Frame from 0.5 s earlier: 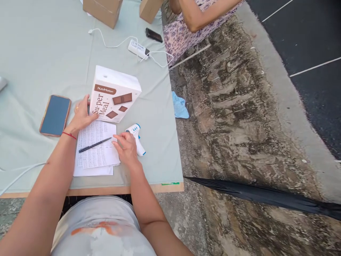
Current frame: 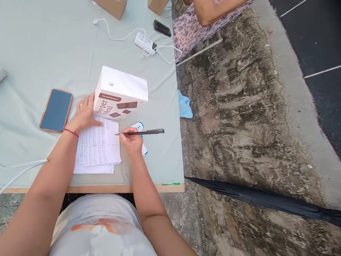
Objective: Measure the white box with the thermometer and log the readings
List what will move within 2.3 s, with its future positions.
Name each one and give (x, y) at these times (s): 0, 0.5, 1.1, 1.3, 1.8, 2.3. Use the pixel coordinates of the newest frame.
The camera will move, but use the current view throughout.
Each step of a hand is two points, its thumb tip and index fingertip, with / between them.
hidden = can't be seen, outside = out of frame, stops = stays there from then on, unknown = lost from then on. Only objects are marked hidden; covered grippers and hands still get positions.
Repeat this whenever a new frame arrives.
black pen: (140, 132) (126, 135) stops
right hand: (117, 134)/(119, 135) (109, 130)/(110, 132) stops

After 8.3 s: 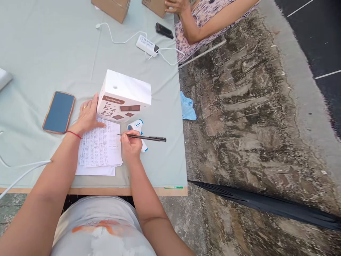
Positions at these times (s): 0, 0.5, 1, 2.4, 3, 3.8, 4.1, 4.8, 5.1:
black pen: (142, 137) (128, 139) (126, 137) (126, 138) (127, 138) stops
right hand: (120, 134)/(121, 136) (111, 134)/(112, 135) (110, 133)/(110, 135) (110, 135)/(111, 136) stops

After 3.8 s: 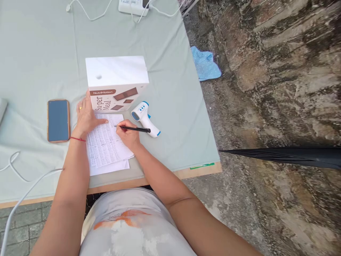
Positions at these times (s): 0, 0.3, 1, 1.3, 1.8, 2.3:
black pen: (133, 128) (132, 128) (134, 128) (134, 128) (134, 128) (125, 141)
left hand: (107, 123)/(96, 93) (107, 122)/(96, 93) (106, 122)/(96, 93) (107, 122)/(97, 94) (109, 121)/(97, 95) (106, 110)/(92, 88)
right hand: (116, 128)/(118, 130) (116, 129)/(117, 130) (117, 128)/(119, 129) (117, 128)/(118, 129) (117, 128)/(119, 129) (127, 130)/(121, 126)

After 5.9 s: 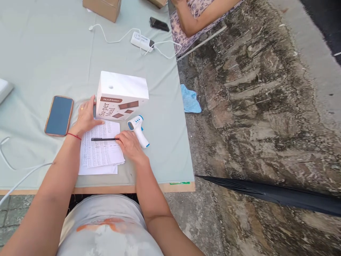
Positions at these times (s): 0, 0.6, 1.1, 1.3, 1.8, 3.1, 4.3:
black pen: (106, 139) (128, 137) (127, 138) (127, 138) (127, 138) (129, 138) (131, 139)

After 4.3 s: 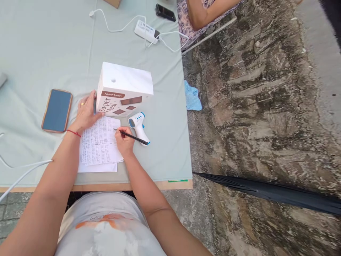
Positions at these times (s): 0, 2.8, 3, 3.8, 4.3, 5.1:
white Super Meal box: (124, 90) hidden (116, 83) (124, 89) stops
black pen: (131, 136) (107, 140) (107, 140) (104, 141) (136, 137) (126, 137)
white and blue infrared thermometer: (139, 128) (133, 119) (138, 120) (139, 128) stops
right hand: (116, 131)/(116, 132) (129, 123)/(126, 126) (134, 125)/(130, 128) (114, 134)/(110, 133) (116, 131)/(118, 132) (110, 132)/(111, 135)

